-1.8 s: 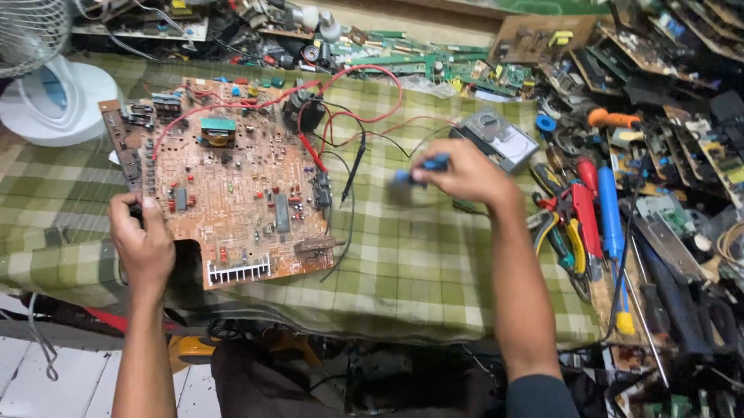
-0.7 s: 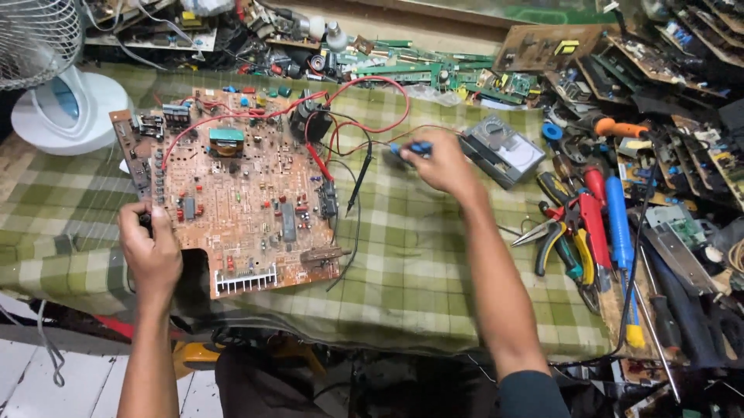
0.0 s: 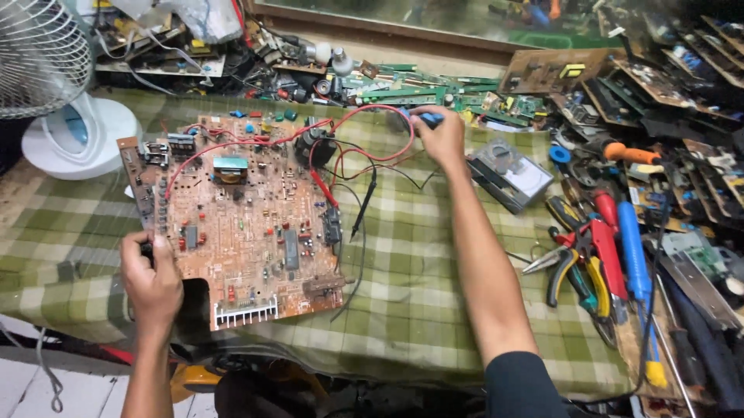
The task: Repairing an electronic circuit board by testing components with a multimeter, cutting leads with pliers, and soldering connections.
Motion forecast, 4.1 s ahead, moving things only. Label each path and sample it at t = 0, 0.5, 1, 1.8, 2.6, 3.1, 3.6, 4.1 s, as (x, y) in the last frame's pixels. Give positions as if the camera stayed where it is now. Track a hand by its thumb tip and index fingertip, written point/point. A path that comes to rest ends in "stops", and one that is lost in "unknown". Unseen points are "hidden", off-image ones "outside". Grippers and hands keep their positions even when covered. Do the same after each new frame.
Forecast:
blue-handled brush: (421, 118) (386, 114) (368, 130) (382, 144) (410, 196) (419, 286) (425, 341) (388, 267)
right hand: (411, 118)/(411, 113) (388, 116)/(387, 114) (365, 132)/(366, 129) (383, 148)/(380, 149) (407, 200)/(405, 193) (424, 291)/(421, 295) (436, 343)/(428, 352) (386, 267)/(384, 266)

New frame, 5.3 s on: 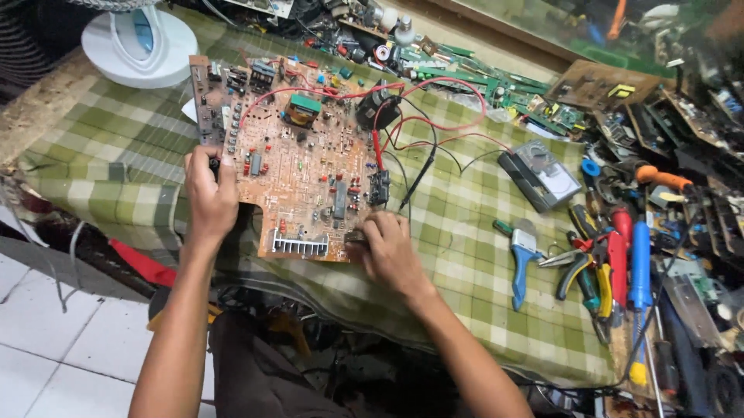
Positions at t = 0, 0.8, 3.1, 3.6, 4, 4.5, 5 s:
orange circuit board with heat sinks: (305, 168) (412, 133) hidden hidden hidden (355, 220) (356, 218)
dark brown circuit board: (209, 107) (270, 132) (464, 61) (471, 62) stops
black multimeter probe: (418, 181) (418, 181) (418, 181) (418, 181) (418, 181) (418, 181) (475, 210)
left hand: (225, 158)/(223, 160) (253, 179)/(224, 167) (442, 87)/(440, 71) (439, 93)/(433, 68) (417, 102)/(409, 78) (297, 315)/(291, 296) (344, 330)/(345, 317)
right hand: (352, 248)/(358, 231) (428, 182)/(438, 171) unknown

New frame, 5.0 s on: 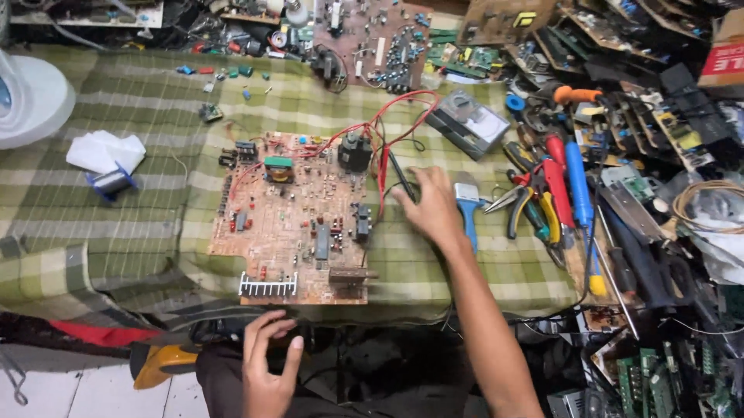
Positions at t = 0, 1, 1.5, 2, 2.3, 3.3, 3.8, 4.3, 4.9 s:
red multimeter probe: (384, 165) (402, 153) (416, 135) (355, 164) (358, 168) (326, 182) (322, 192) (375, 237) (340, 229)
black multimeter probe: (401, 178) hidden hidden hidden hidden (317, 144) (324, 111) (346, 208) (347, 336)
left hand: (294, 339)/(294, 325) (290, 394)/(275, 390) unknown
right hand: (392, 188)/(410, 168) (425, 127)/(424, 153) (457, 93)/(451, 100) (412, 169)/(408, 161) (420, 167)/(416, 162) (445, 139)/(426, 147) (477, 120)/(460, 121) (465, 136)/(453, 140) (472, 139)/(460, 141)

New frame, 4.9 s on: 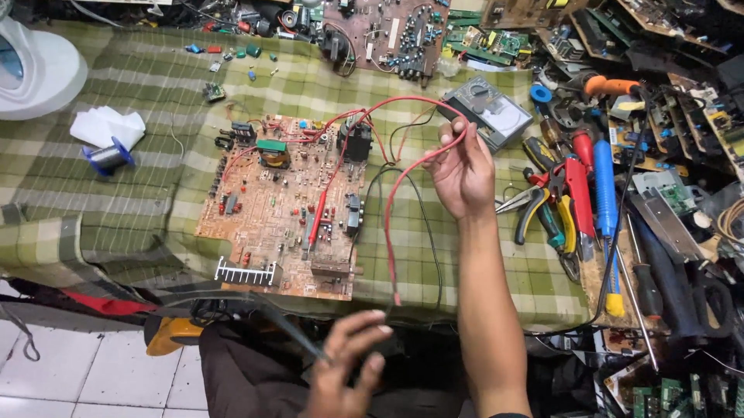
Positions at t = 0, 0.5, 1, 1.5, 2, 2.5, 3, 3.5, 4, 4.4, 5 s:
red multimeter probe: (317, 218) (317, 218) (317, 218) (317, 218) (440, 139) (354, 178) (426, 204) (481, 233) (552, 52) (461, 105) (461, 105)
black multimeter probe: (300, 336) (369, 336) hidden hidden hidden hidden (421, 319) (443, 285) (478, 170) (443, 159) (443, 159)
left hand: (377, 360)/(388, 332) (445, 359)/(424, 290) (389, 239)/(368, 195) (353, 257)/(358, 234) (336, 329)/(341, 296) (317, 395)/(327, 362) (527, 260)/(476, 152) (532, 129)/(538, 124) (300, 376)/(329, 324) (224, 394)/(221, 376) (313, 386)/(315, 377)
right hand: (472, 128)/(457, 129) (450, 145)/(441, 148) (441, 151)/(431, 149) (380, 147)/(373, 145) (582, 99)/(549, 92) (475, 95)/(501, 130) (502, 86)/(509, 121) (490, 256)/(472, 211) (512, 76)/(505, 71) (415, 356)/(396, 302) outside/(351, 405)

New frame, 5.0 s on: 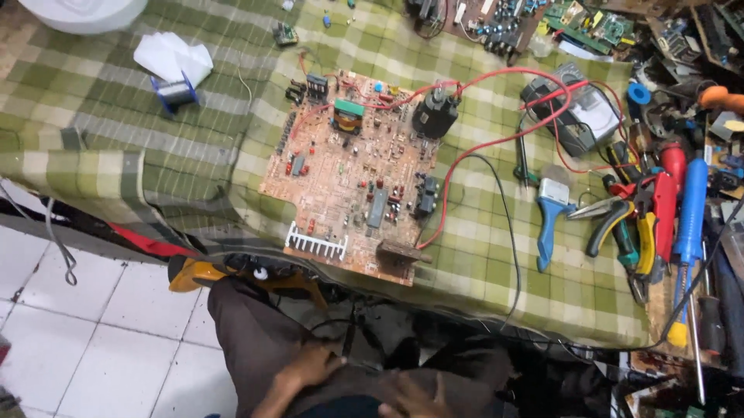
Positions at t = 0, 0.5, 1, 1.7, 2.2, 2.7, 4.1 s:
left hand: (346, 359)/(346, 349) (275, 327)/(265, 311) (264, 321)/(250, 311) (267, 317)/(255, 306) (267, 315)/(253, 304) (263, 323)/(268, 320) (295, 335)/(274, 312)
right hand: (384, 415)/(380, 383) (384, 369)/(387, 358) (367, 370)/(374, 359) (368, 370)/(372, 358) (369, 374)/(374, 364) (368, 374)/(373, 374) (363, 347)/(376, 343)

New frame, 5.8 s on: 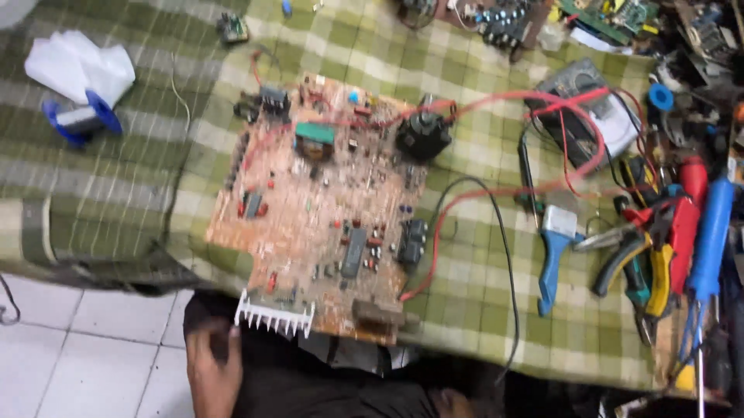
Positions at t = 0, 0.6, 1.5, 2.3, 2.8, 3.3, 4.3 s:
orange circuit board with heat sinks: (321, 209) (333, 235) (322, 226) (330, 234) (341, 241) (342, 231) (350, 233)
left hand: (232, 331)/(223, 324) (311, 348)/(276, 313) (303, 357)/(281, 316) (319, 362)/(300, 336) (241, 221)/(222, 195) (260, 204)/(229, 178) (268, 209)/(245, 187)
right hand: (435, 393)/(437, 390) (589, 343)/(598, 335) (561, 325)/(574, 309) (557, 317)/(579, 299) (494, 153)/(489, 130) (466, 86)/(466, 47) (469, 78)/(459, 48)

